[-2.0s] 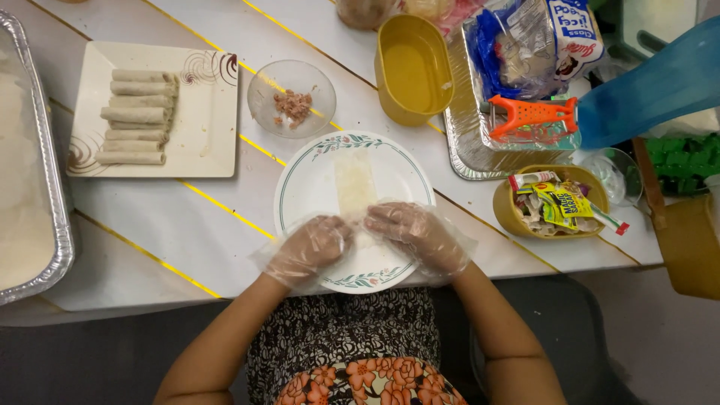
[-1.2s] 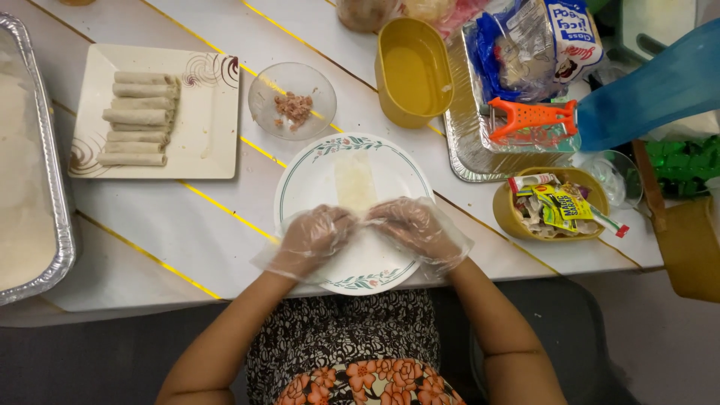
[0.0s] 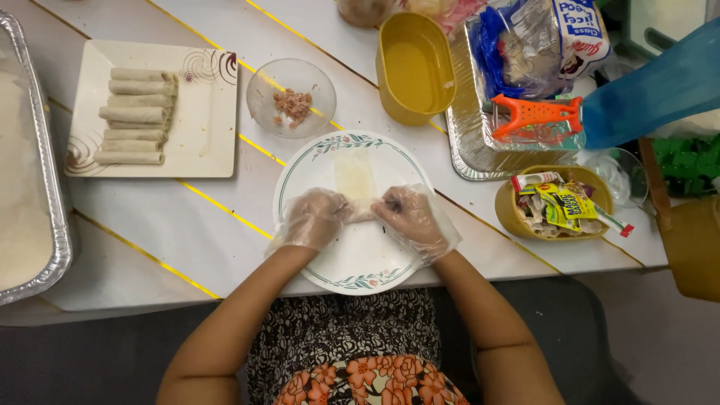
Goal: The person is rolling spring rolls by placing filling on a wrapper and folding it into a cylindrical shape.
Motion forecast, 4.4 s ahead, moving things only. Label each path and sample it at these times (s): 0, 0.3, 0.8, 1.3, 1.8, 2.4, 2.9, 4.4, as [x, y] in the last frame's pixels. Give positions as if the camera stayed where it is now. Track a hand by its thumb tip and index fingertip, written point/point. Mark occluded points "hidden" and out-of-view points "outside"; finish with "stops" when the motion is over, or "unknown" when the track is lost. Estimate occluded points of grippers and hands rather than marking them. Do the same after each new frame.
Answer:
left hand: [346, 205]/[346, 210] [349, 206]/[347, 205] [351, 205]/[345, 205] [354, 215]/[363, 217] [329, 197]/[330, 199] [350, 208]/[344, 210] [343, 217]/[339, 217] [349, 202]/[350, 204]
right hand: [371, 207]/[383, 208] [367, 209]/[378, 196] [365, 205]/[369, 201] [380, 200]/[375, 196] [361, 215]/[357, 206] [361, 220]/[357, 214] [366, 208]/[367, 197] [374, 218]/[369, 211]

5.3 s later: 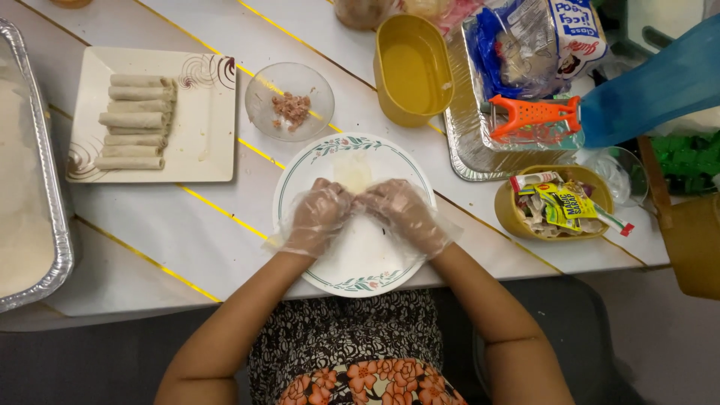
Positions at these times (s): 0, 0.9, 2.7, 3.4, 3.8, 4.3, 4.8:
left hand: [350, 206]/[353, 206] [316, 181]/[314, 178] [358, 193]/[350, 195] [361, 189]/[355, 193] [361, 197]/[354, 195] [356, 196]/[353, 192] [361, 197]/[354, 189]
right hand: [359, 202]/[357, 199] [367, 192]/[366, 189] [396, 198]/[391, 191] [379, 206]/[378, 199] stops

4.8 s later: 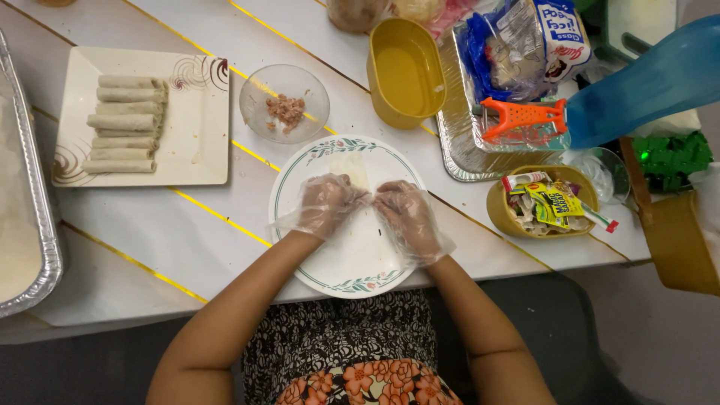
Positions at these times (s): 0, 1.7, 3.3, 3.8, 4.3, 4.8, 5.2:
spring roll wrapper with filling: [358, 186] [348, 186] [348, 176] [347, 177] [344, 175] [341, 174] [342, 170]
left hand: [355, 200]/[348, 192] [347, 205]/[335, 197] [327, 188]/[328, 189] [335, 192]/[341, 192] [312, 165]/[318, 172] [329, 180]/[326, 183] [323, 171]/[319, 173]
right hand: [373, 208]/[372, 203] [363, 207]/[355, 200] [358, 176]/[361, 182] [352, 196]/[354, 193] [349, 193]/[350, 189] [350, 174]/[347, 167] [351, 184]/[354, 180]

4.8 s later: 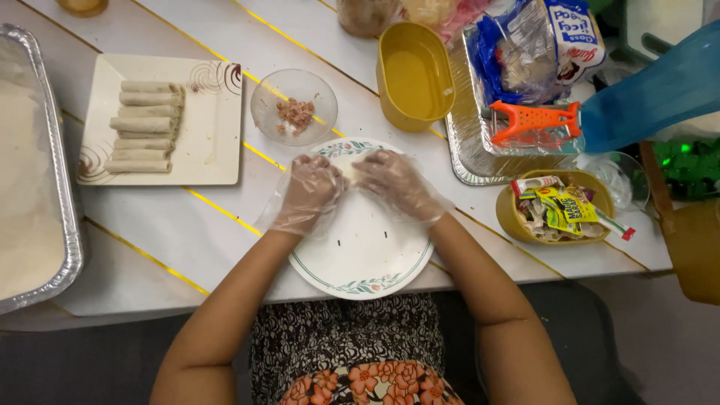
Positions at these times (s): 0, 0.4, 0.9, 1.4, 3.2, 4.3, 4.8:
left hand: [338, 181]/[335, 183] [333, 171]/[329, 173] [340, 186]/[338, 187] [336, 178]/[335, 183] [349, 181]/[346, 181] [360, 186]/[359, 174] [353, 187]/[353, 180]
right hand: [357, 174]/[355, 168] [358, 184]/[361, 181] [356, 179]/[358, 177] [365, 182]/[363, 176] [365, 179]/[366, 176] [359, 196]/[357, 175] [361, 193]/[362, 163]

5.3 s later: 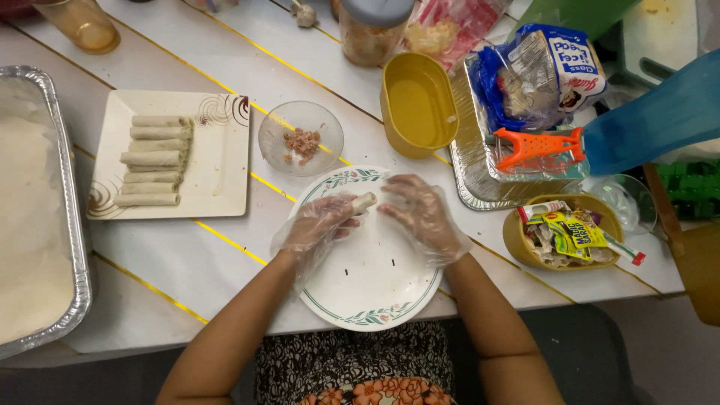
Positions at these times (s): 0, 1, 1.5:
left hand: [352, 204]/[354, 199] [359, 216]/[357, 211] [361, 216]/[356, 211]
right hand: [376, 204]/[381, 197] [365, 226]/[378, 220] [359, 223]/[375, 220]

